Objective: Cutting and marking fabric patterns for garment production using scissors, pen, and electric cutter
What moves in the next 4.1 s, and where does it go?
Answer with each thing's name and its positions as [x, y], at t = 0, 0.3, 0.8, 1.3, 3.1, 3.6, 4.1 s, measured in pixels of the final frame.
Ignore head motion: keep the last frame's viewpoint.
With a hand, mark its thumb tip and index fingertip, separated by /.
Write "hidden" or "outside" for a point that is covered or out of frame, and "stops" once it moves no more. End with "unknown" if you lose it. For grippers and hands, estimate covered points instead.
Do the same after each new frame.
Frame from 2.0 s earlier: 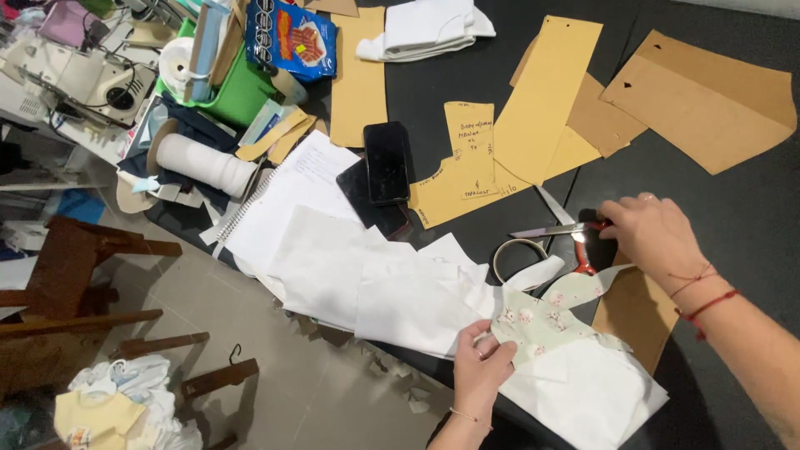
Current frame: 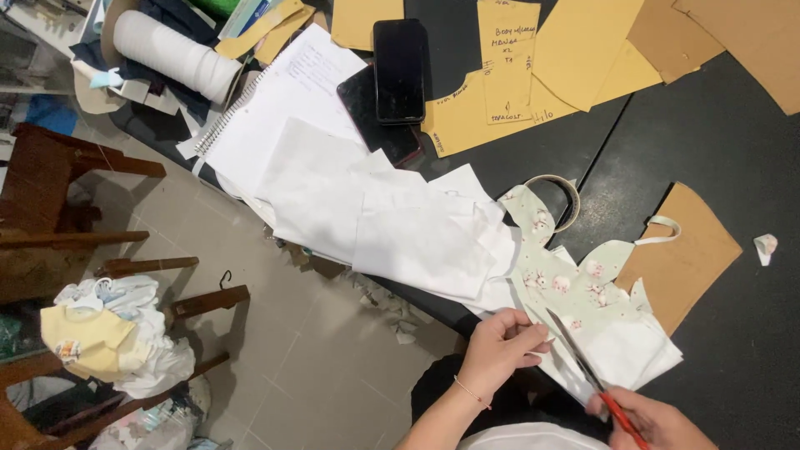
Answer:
red-handled scissors: [592, 379] [581, 370] [577, 361] [570, 348] [629, 342] [631, 355] [633, 369]
pale green floral fabric: [569, 285] [564, 284] [563, 280] [561, 279] [550, 287] [593, 283] [672, 257]
left hand: [545, 327]/[536, 330] [543, 328]/[535, 332] [545, 331]/[533, 335] [546, 334]/[537, 336] [456, 296]/[455, 283] [568, 282]/[550, 281] [629, 270]/[639, 258]
right hand: [598, 438]/[583, 409] [584, 424]/[581, 404] [573, 408]/[576, 393] [561, 388]/[559, 374] [627, 386]/[608, 372] unknown

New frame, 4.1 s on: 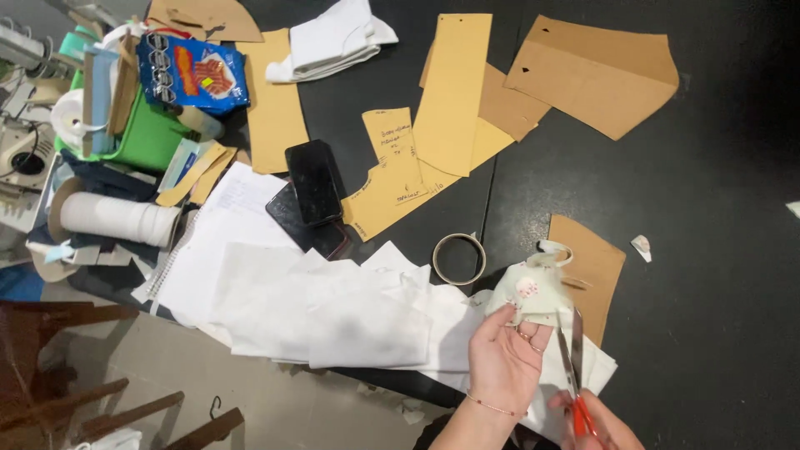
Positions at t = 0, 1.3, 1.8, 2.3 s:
red-handled scissors: [576, 390] [580, 354] [583, 408] [556, 401]
pale green floral fabric: [530, 290] [532, 293] [506, 319] [481, 333]
left hand: [513, 306]/[520, 293] [560, 318]/[536, 283] [512, 340]/[501, 321] [483, 372]/[474, 355]
right hand: [569, 411]/[545, 400] [559, 392]/[558, 381] outside outside/[560, 443]

